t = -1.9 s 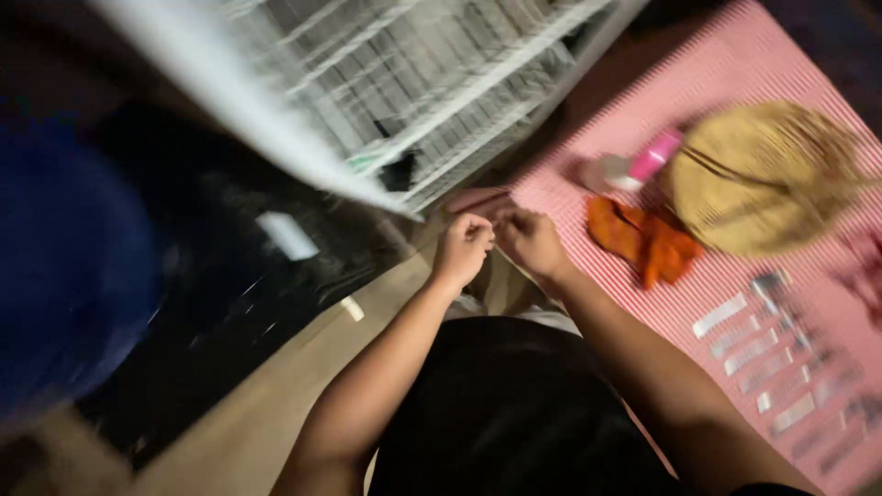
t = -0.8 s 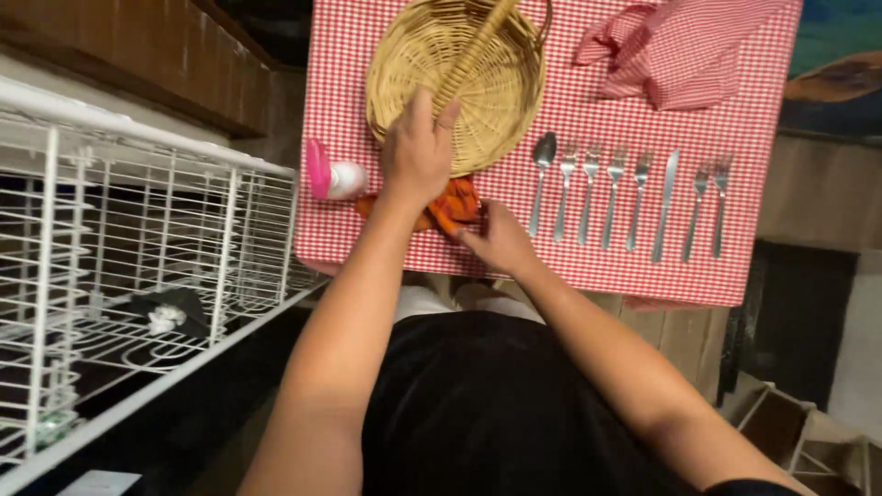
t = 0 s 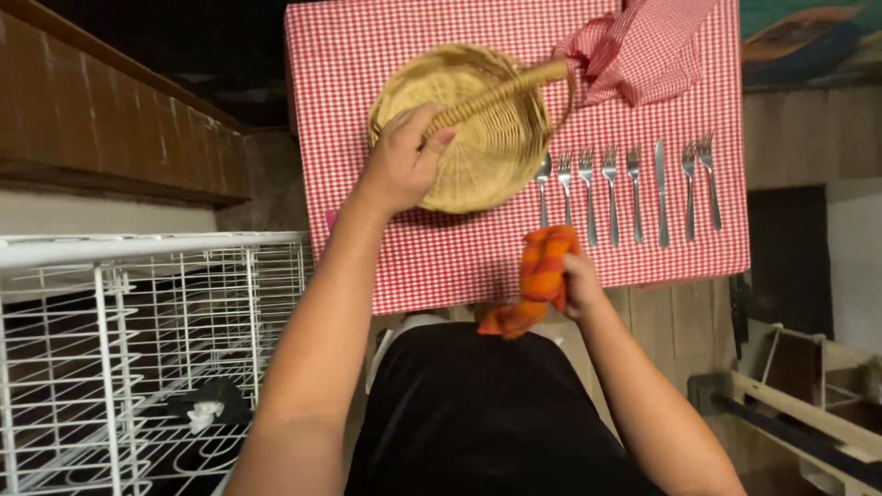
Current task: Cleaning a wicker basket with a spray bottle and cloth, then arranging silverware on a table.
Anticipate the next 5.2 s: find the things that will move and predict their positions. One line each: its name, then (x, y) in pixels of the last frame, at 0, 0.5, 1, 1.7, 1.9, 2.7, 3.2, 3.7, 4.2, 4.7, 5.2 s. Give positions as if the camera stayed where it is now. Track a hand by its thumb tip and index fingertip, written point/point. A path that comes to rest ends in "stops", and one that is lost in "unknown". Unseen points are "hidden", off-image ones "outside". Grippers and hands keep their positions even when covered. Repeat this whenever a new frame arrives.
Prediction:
wicker basket with handle: (463, 128) (471, 138) (469, 143) (469, 143) (469, 143) (469, 143) (469, 143) (469, 143) (469, 143) (469, 143) (466, 150)
orange cloth: (540, 278) (592, 163) (485, 257) (479, 270) (475, 269) (478, 273) (462, 269) (488, 271) (473, 269) (488, 274) (524, 195)
white spray bottle with pink trigger head: (332, 220) (332, 220) (348, 226) (437, 260) (434, 256) (444, 268) (398, 263) (462, 270) (365, 239) (360, 225) (360, 225)
left hand: (452, 131)/(445, 107) (405, 128)/(400, 110) (379, 228)/(315, 191) (460, 255)/(448, 249) (458, 250)/(448, 233) (464, 266)/(459, 246) (414, 260)/(404, 249) (482, 271)/(474, 254) (376, 235)/(347, 211) (396, 273)/(366, 290) (445, 217)/(450, 232)
right hand: (552, 258)/(533, 239) (613, 153)/(592, 118) (485, 252)/(475, 229) (482, 285)/(464, 248) (482, 286)/(464, 250) (482, 285)/(465, 250) (482, 283)/(466, 248) (481, 283)/(468, 252) (489, 272)/(474, 249) (503, 266)/(491, 256) (524, 197)/(522, 166)

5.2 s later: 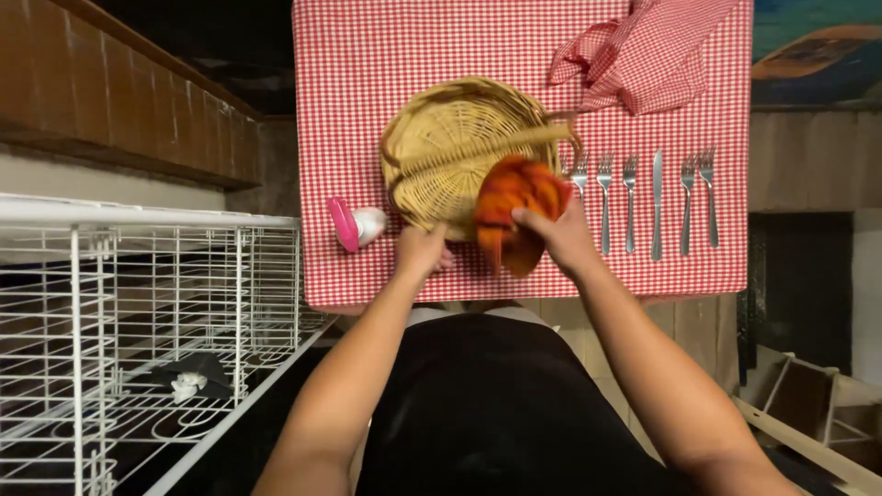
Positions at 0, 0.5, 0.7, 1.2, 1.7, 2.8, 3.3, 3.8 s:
wicker basket with handle: (469, 158) (475, 175) (470, 167) (471, 168) (464, 170) (469, 167) stops
orange cloth: (518, 209) (475, 172) (450, 187) (482, 133) (407, 180) (476, 130) (472, 221) (472, 218)
left hand: (444, 223)/(448, 238) (465, 263)/(455, 250) (461, 253)/(460, 254) (464, 254)/(470, 249) (453, 257)/(456, 258) (458, 251)/(461, 252) (461, 253)/(459, 252) (383, 259)/(360, 276)
right hand: (519, 211)/(521, 180) (470, 211)/(479, 159) (463, 209)/(448, 181) (485, 151)/(487, 107) (435, 195)/(414, 181) (490, 149)/(487, 129) (478, 239)/(465, 214) (460, 261)/(470, 217)

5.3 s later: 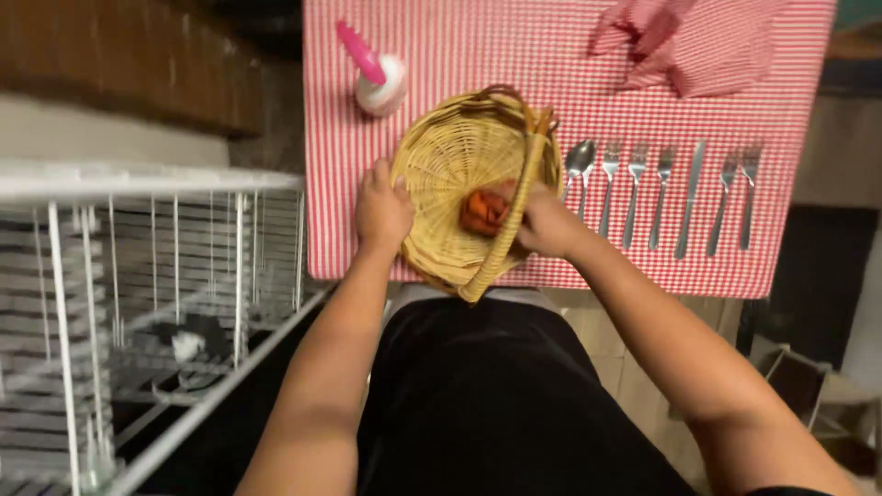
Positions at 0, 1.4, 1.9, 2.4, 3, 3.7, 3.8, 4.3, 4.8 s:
wicker basket with handle: (475, 190) (459, 206) (460, 205) (464, 206) (462, 208) (471, 180) (476, 175) stops
orange cloth: (487, 211) (491, 216) (464, 162) (452, 265) (505, 210) (487, 249) (510, 211) (569, 240) (565, 226)
white spray bottle with pink trigger head: (375, 74) (375, 74) (375, 74) (375, 74) (375, 74) (375, 74) (375, 74) (377, 58) (419, 238)
left hand: (403, 178)/(386, 166) (399, 159)/(398, 135) (401, 167)/(400, 135) (401, 172)/(403, 136) (402, 172)/(401, 136) (401, 160)/(392, 135) (417, 152)/(384, 129) (393, 54)/(385, 23) (446, 235)/(446, 225)
right hand: (504, 229)/(482, 194) (500, 224)/(504, 215) (474, 177)/(475, 134) (462, 285)/(452, 279) (503, 217)/(498, 197) (509, 254)/(488, 245) (515, 225)/(512, 230) (582, 240)/(572, 220) (583, 228)/(576, 209)

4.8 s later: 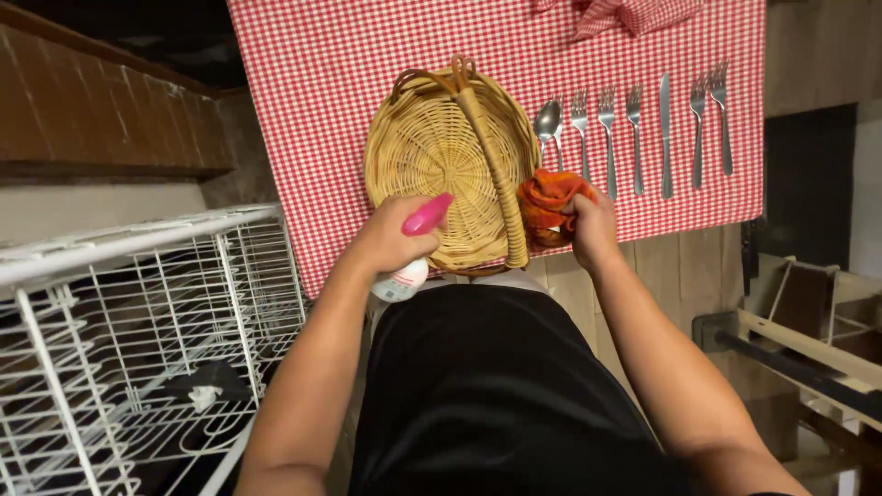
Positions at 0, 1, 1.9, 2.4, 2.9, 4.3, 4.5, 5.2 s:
wicker basket with handle: (452, 172) (452, 172) (454, 171) (458, 173) (464, 169) (464, 188) (471, 199) (478, 195)
orange cloth: (553, 205) (557, 183) (442, 132) (417, 167) (441, 225) (400, 187) (418, 244) (468, 268)
white spray bottle with pink trigger head: (411, 249) (366, 230) (323, 130) stops
left hand: (436, 242)/(434, 231) (375, 215)/(368, 190) (376, 183)/(365, 160) (379, 189)/(360, 150) (384, 187)/(366, 145) (347, 185)/(389, 155) (364, 176)/(395, 156) (399, 170)/(392, 153)
right hand: (570, 204)/(560, 186) (568, 182)/(556, 159) (459, 152)/(450, 117) (442, 194)/(412, 188) (447, 249)/(421, 243) (405, 213)/(403, 161) (436, 267)/(406, 232) (485, 281)/(460, 271)

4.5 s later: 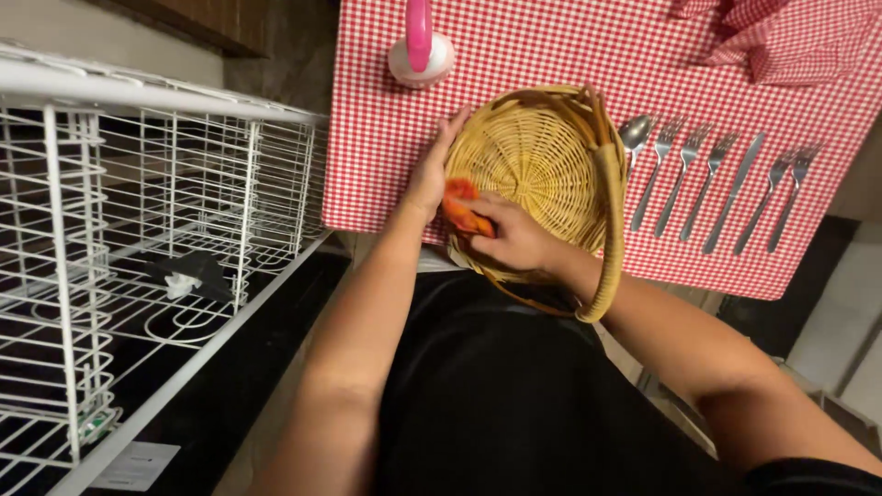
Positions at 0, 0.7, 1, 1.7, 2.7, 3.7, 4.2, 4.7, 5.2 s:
wicker basket with handle: (531, 183) (540, 181) (540, 185) (545, 174) (530, 185) (554, 198) (561, 183) (610, 177) (599, 195)
orange cloth: (466, 209) (501, 250) (510, 198) (545, 120) (562, 138) (640, 161) (615, 287) (637, 264) (663, 242)
left hand: (436, 118)/(470, 109) (474, 126)/(472, 104) (474, 131)/(472, 109) (471, 143)/(465, 109) (471, 138)/(462, 123) (596, 107)/(625, 83) (578, 89)/(605, 68) (589, 123)/(644, 50) (632, 233)/(576, 201)
right hand: (475, 238)/(459, 192) (515, 269)/(492, 250) (513, 225)/(527, 227) (538, 167)/(543, 114) (591, 150)/(582, 129) (628, 155)/(620, 123) (583, 284)/(581, 266) (626, 274)/(656, 250) (672, 253)/(682, 204)

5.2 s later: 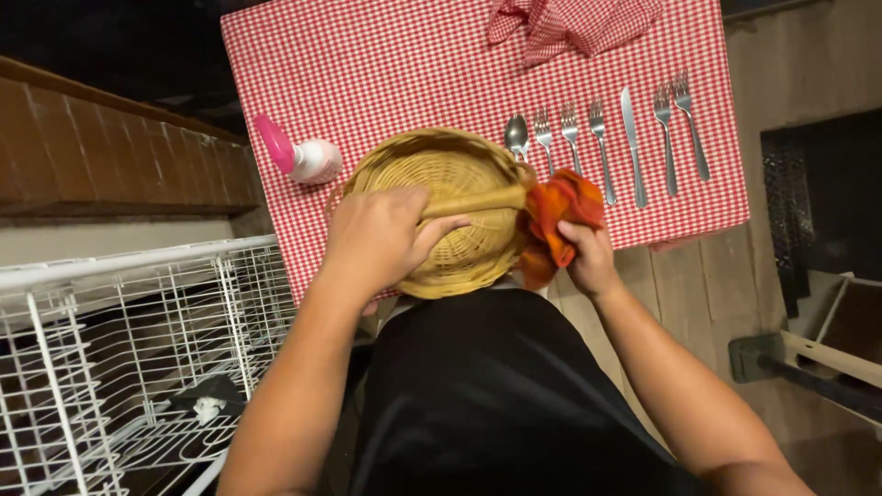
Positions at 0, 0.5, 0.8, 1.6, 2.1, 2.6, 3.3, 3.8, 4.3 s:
wicker basket with handle: (438, 211) (392, 209) (396, 201) (396, 193) (385, 198) (395, 208) (417, 202) (421, 167) (426, 166)
orange cloth: (558, 220) (487, 168) (499, 197) (524, 181) (472, 164) (473, 154) (530, 132) (472, 221) (466, 231)
left hand: (469, 230)/(419, 224) (409, 191)/(380, 205) (413, 188)/(381, 199) (416, 205)/(379, 225) (418, 210)/(380, 226) (429, 220)/(390, 234) (411, 175)/(408, 200) (413, 148)/(423, 161) (406, 153)/(417, 166)
right hand: (566, 227)/(561, 182) (477, 166)/(479, 144) (490, 201)/(502, 179) (532, 170)/(521, 155) (475, 157)/(449, 149) (485, 123)/(467, 129) (568, 106)/(546, 79) (468, 219)/(457, 192) (459, 210)/(448, 214)

